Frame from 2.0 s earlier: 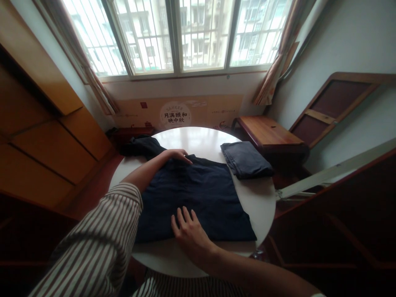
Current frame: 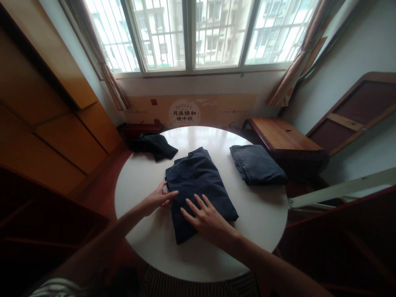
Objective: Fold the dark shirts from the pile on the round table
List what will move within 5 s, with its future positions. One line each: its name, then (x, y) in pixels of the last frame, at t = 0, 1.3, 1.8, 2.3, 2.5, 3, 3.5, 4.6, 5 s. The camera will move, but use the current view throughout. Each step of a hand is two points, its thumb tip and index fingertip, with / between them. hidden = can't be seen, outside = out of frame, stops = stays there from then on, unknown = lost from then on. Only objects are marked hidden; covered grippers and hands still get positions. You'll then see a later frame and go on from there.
navy short-sleeved button-up shirt: (199, 190) (234, 185) (228, 185) (222, 187) (221, 187) (218, 184) (204, 199) (191, 166) (196, 164)
left hand: (178, 191)/(171, 181) (204, 170)/(194, 162) (176, 174)/(173, 167) (171, 180)/(168, 178) (175, 181)/(173, 178) (175, 165)/(175, 163) (137, 191)/(144, 189) (161, 148)/(166, 151) (169, 152)/(172, 152)
right hand: (195, 220)/(180, 209) (270, 190)/(271, 185) (272, 196)/(272, 193) (296, 184)/(317, 180) (269, 162)/(273, 153) (239, 152)/(239, 150) (267, 217)/(258, 215) (200, 137)/(206, 127) (214, 135)/(220, 125)

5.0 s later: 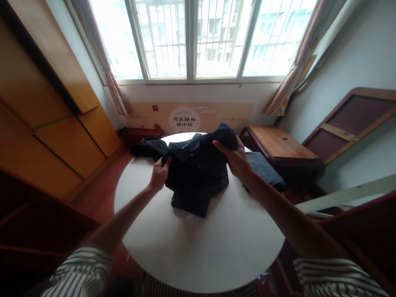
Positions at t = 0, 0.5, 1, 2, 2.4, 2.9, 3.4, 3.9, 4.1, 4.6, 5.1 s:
navy short-sleeved button-up shirt: (198, 169) (192, 206) (204, 170) (201, 176) (194, 170) (192, 192) (192, 196) (190, 195) (193, 195) (193, 198) (191, 199)
left hand: (172, 157)/(174, 157) (161, 172)/(164, 169) (165, 119)/(167, 113) (173, 204)/(177, 205) (147, 192)/(144, 197) (135, 197)/(130, 209) (158, 159)/(155, 161) (142, 131)/(141, 131) (141, 134)/(139, 134) (168, 192)/(170, 182) (168, 195)/(169, 183)
right hand: (216, 142)/(221, 133) (252, 233)/(234, 207) (247, 136)/(250, 127) (229, 199)/(224, 197) (224, 193)/(219, 181) (234, 226)/(232, 222) (227, 233)/(214, 222) (244, 232)/(240, 237) (237, 266)/(237, 274) (236, 241)/(219, 228) (243, 243)/(247, 212)

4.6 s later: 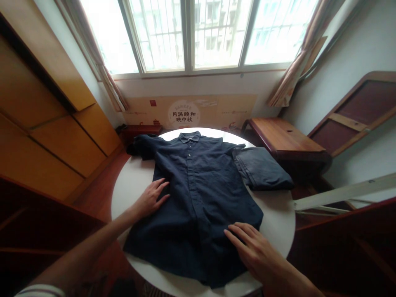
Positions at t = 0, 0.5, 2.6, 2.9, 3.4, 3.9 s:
navy short-sleeved button-up shirt: (193, 198) (192, 199) (195, 192) (200, 200) (197, 194) (197, 161)
left hand: (167, 193)/(169, 183) (167, 196)/(168, 183) (192, 135)/(191, 131) (185, 150)/(189, 147) (169, 143)/(173, 137) unknown
right hand: (240, 245)/(221, 232) (248, 247)/(251, 215) (221, 181)/(220, 184) (224, 172)/(226, 154) (216, 138)/(214, 138) (204, 157)/(204, 147)

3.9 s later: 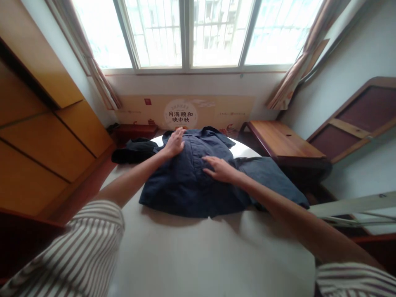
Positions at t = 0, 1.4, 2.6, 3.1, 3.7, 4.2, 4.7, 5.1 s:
navy short-sleeved button-up shirt: (195, 172) (196, 216) (195, 206) (194, 207) stops
right hand: (204, 168)/(204, 156) outside (197, 198)/(202, 202) (196, 198)/(202, 202) (197, 198)/(202, 202) outside/(168, 264) (177, 267)/(185, 259) (239, 146)/(239, 148)

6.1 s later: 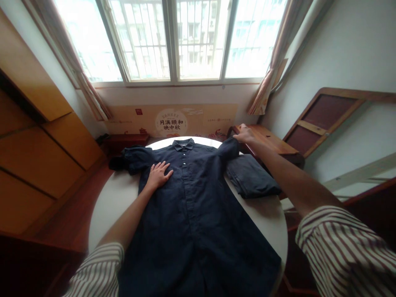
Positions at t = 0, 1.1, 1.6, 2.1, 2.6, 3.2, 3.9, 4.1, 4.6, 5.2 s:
left hand: (172, 171)/(170, 164) (172, 171)/(169, 164) (172, 171)/(169, 164) (172, 171)/(170, 164) (172, 171)/(169, 164) (172, 171)/(170, 164) (166, 169)/(167, 166) (149, 165)/(146, 161) (140, 156)/(137, 151) (151, 154)/(150, 152)

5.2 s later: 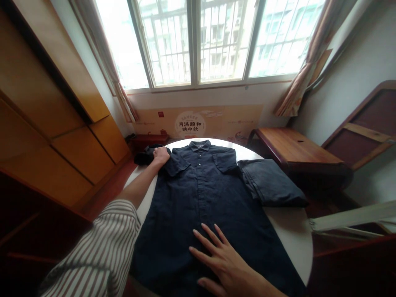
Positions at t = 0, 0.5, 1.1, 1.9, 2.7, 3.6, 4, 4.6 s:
left hand: (169, 152)/(168, 151) (174, 149)/(172, 150) (182, 168)/(184, 168) (133, 266)/(146, 260) (173, 291)/(181, 287) (137, 254)/(139, 232) (123, 266)/(131, 259) (117, 274)/(136, 268)
right hand: (204, 285)/(190, 249) (205, 275)/(188, 259) (214, 292)/(198, 251) outside/(275, 275) outside/(198, 294) (301, 287)/(285, 258) outside/(295, 281) outside/(273, 280)

